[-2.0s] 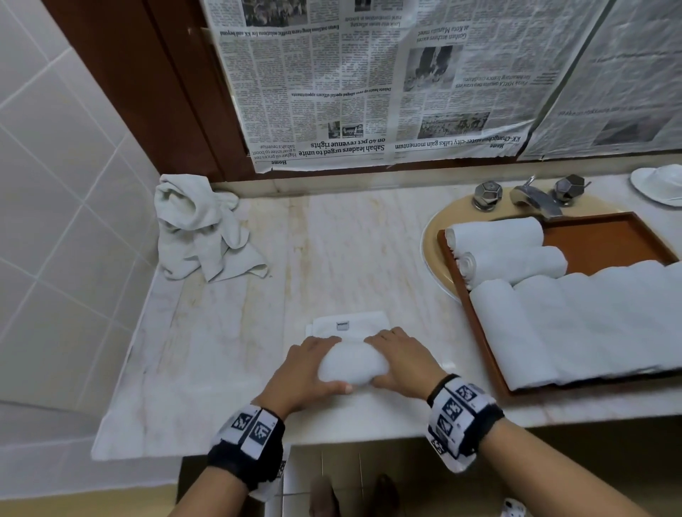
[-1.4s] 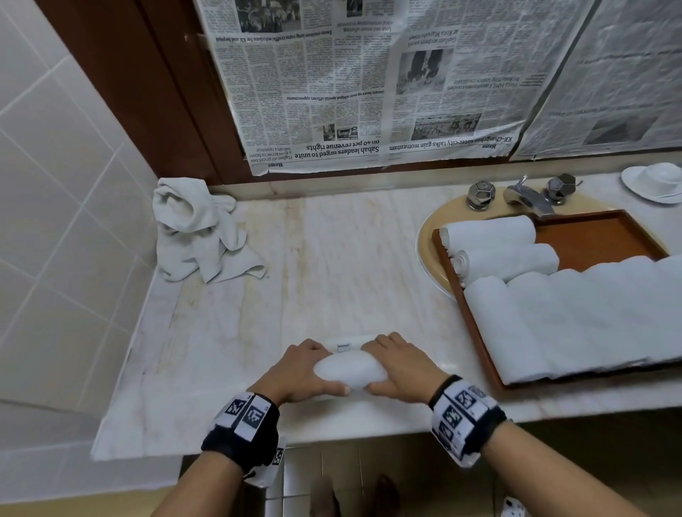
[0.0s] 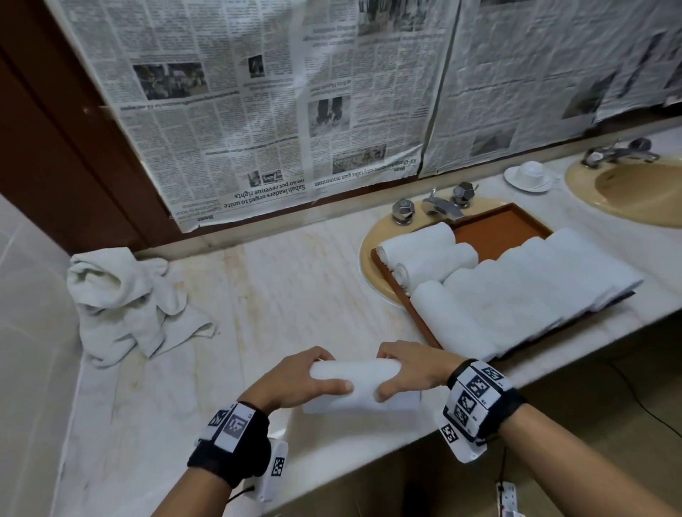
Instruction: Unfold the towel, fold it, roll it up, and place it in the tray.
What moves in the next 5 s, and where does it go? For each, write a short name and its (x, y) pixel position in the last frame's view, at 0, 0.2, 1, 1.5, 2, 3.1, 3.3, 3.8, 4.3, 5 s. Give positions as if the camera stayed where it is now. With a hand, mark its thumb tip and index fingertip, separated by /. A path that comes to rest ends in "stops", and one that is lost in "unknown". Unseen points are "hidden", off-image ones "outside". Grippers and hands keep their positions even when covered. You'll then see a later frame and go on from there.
rolled white towel: (360, 382) (389, 346) (494, 230) (475, 239) (470, 237) (471, 242) (469, 242) (467, 240) (466, 241) (471, 234)
left hand: (350, 384)/(335, 366) (382, 345)/(363, 330) (506, 216)/(480, 220) (481, 229)/(454, 232) (477, 232)/(450, 226) (479, 244)/(460, 231) (476, 240)/(461, 231) (473, 247)/(452, 231) (474, 250)/(448, 229) (479, 241)/(452, 215)
right hand: (375, 396)/(378, 368) (410, 355)/(406, 326) (525, 215)/(513, 206) (498, 220)/(487, 219) (492, 221)/(483, 213) (498, 235)/(483, 213) (498, 238)/(483, 217) (495, 230)/(484, 212) (502, 239)/(485, 207) (506, 232)/(495, 199)

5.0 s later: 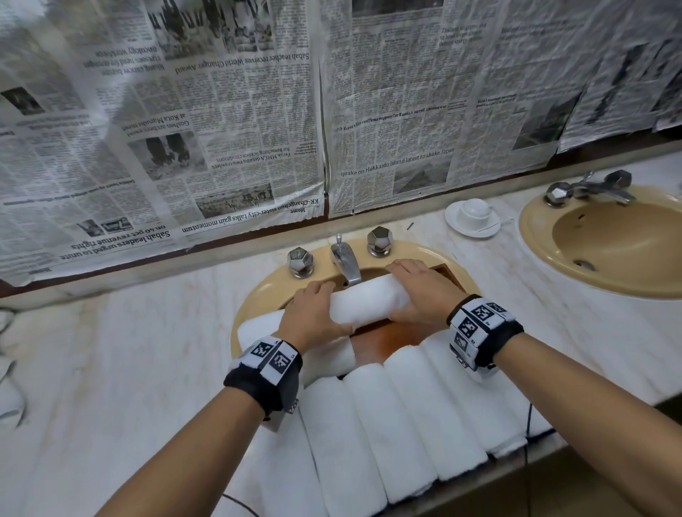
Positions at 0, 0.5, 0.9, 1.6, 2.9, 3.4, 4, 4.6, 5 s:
rolled white towel: (369, 301) (388, 293) stops
loose off-white towel: (9, 389) (9, 389) (9, 389) outside outside outside outside outside hidden
left hand: (353, 325)/(332, 283) (242, 374)/(219, 323) (19, 485)/outside outside outside outside outside outside unknown
right hand: (390, 313)/(388, 264) (284, 362)/(285, 298) (68, 465)/(90, 386) outside outside outside outside outside outside

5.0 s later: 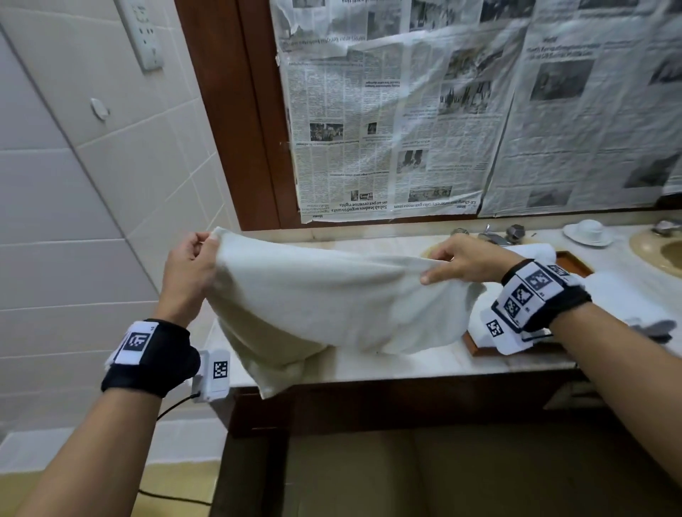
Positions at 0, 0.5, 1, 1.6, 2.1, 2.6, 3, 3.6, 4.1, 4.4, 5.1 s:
loose off-white towel: (336, 304) (331, 290) (359, 323) (353, 343) (347, 366) (340, 346) (339, 334) (347, 328) (348, 304) (341, 292) (345, 299)
left hand: (217, 229)/(224, 243) (191, 188)/(201, 206) (212, 234)/(218, 249) (220, 261)/(224, 278) (252, 297)/(252, 308) (239, 273)/(240, 283) (232, 258)/(231, 266) (232, 248)/(232, 254) (243, 225)/(246, 229) (250, 212)/(251, 215) (271, 244)/(272, 245)
right hand: (418, 281)/(432, 280) (452, 234)/(461, 243) (492, 267)/(498, 277) (450, 273)/(452, 278) (419, 300)/(422, 307) (427, 286)/(430, 291) (437, 252)/(446, 260) (450, 254)/(452, 254) (426, 214)/(426, 216) (412, 205)/(416, 210) (399, 234)/(401, 238)

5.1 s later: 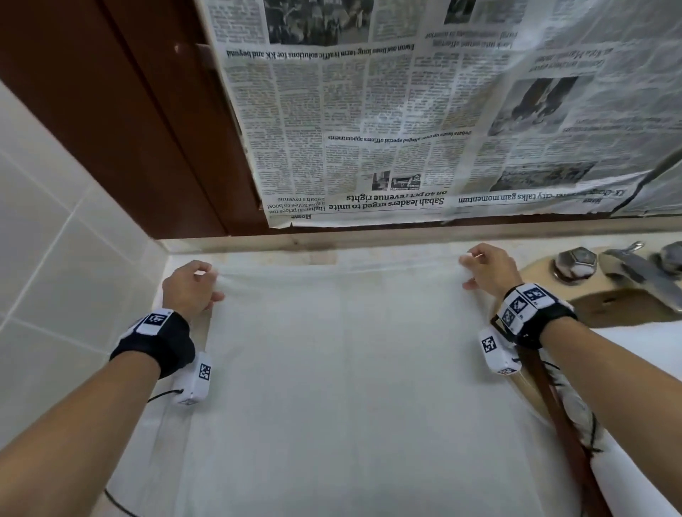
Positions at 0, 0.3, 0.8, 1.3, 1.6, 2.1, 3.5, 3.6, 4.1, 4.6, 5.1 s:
loose off-white towel: (357, 405) (353, 400) (358, 422) (367, 431) (367, 430) (377, 420) (388, 424) (387, 424) (383, 420) (291, 414) (301, 427)
left hand: (210, 272)/(213, 273) (221, 270)/(224, 271) (272, 305)/(264, 283) (313, 311)/(302, 287) (366, 313)/(357, 283) (460, 288)/(472, 285) (459, 297)/(464, 298) (457, 292)/(460, 290) (461, 263)/(466, 260) (277, 262)/(285, 256) (227, 305)/(238, 298)
right hand: (462, 255)/(465, 262) (461, 260)/(462, 266) (422, 295)/(434, 272) (435, 302)/(456, 278) (451, 318)/(475, 293) (485, 368)/(495, 362) (502, 389)/(505, 398) (500, 392)/(504, 404) (509, 361)/(520, 369) (293, 360)/(301, 367) (239, 392)/(245, 399)

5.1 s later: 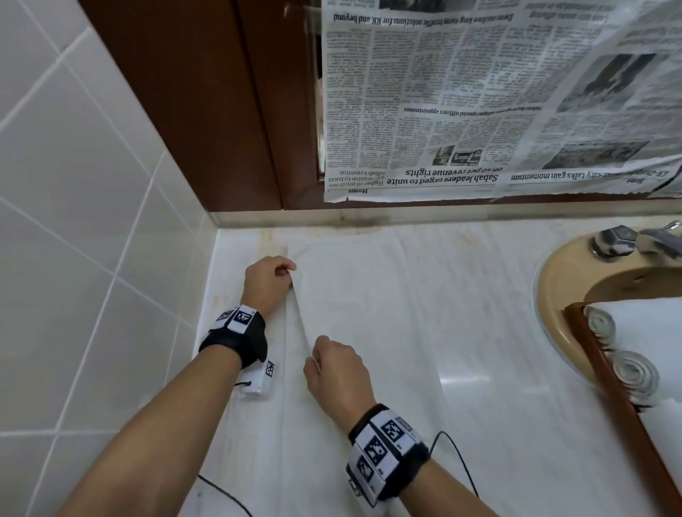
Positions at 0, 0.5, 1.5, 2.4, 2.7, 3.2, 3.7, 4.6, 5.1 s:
loose off-white towel: (368, 389) (349, 407) (358, 407) (405, 396) (402, 403) (403, 431) (406, 439) (393, 437) (400, 411)
left hand: (283, 277)/(293, 271) (290, 272)/(289, 257) (325, 315)/(313, 287) (368, 311)/(356, 285) (356, 322)/(345, 295) (349, 355)/(357, 342) (327, 355)/(340, 350) (356, 349)/(353, 327) (356, 327)/(345, 297)
right hand: (313, 356)/(319, 362) (331, 339)/(333, 343) (392, 332)/(400, 299) (447, 329)/(441, 296) (439, 336)/(440, 305) (429, 416)/(436, 409) outside (420, 379)/(419, 350) (437, 333)/(438, 300)

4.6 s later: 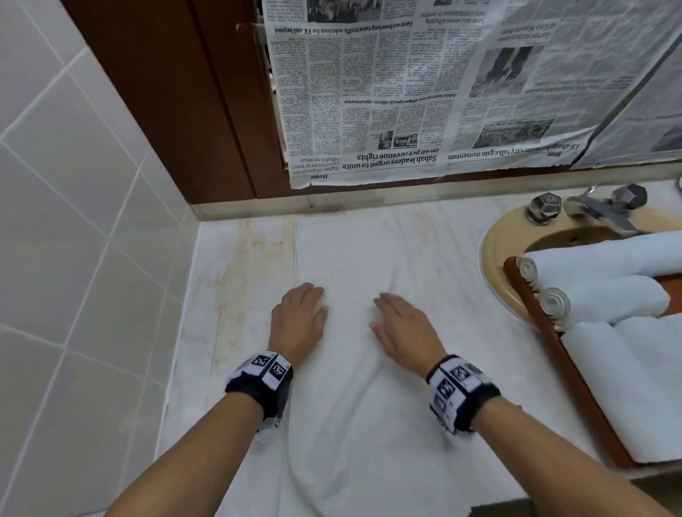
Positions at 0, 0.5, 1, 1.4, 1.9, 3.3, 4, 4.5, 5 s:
loose off-white towel: (357, 378) (364, 359) (360, 336) (358, 331) (357, 347) (379, 358) (383, 364) (379, 370) (382, 345)
left hand: (321, 307)/(320, 292) (322, 290)/(313, 268) (329, 261)/(317, 242) (326, 248)/(320, 231) (331, 319)/(322, 292) (333, 314)/(327, 292) (364, 329)/(359, 303) (343, 366)/(338, 336) (360, 339)/(347, 311)
right hand: (373, 322)/(377, 305) (392, 290)/(393, 265) (385, 258)/(389, 236) (378, 242)/(379, 223) (384, 323)/(388, 295) (416, 302)/(416, 277) (401, 335)/(391, 308) (425, 363)/(418, 333) (419, 338)/(413, 305)

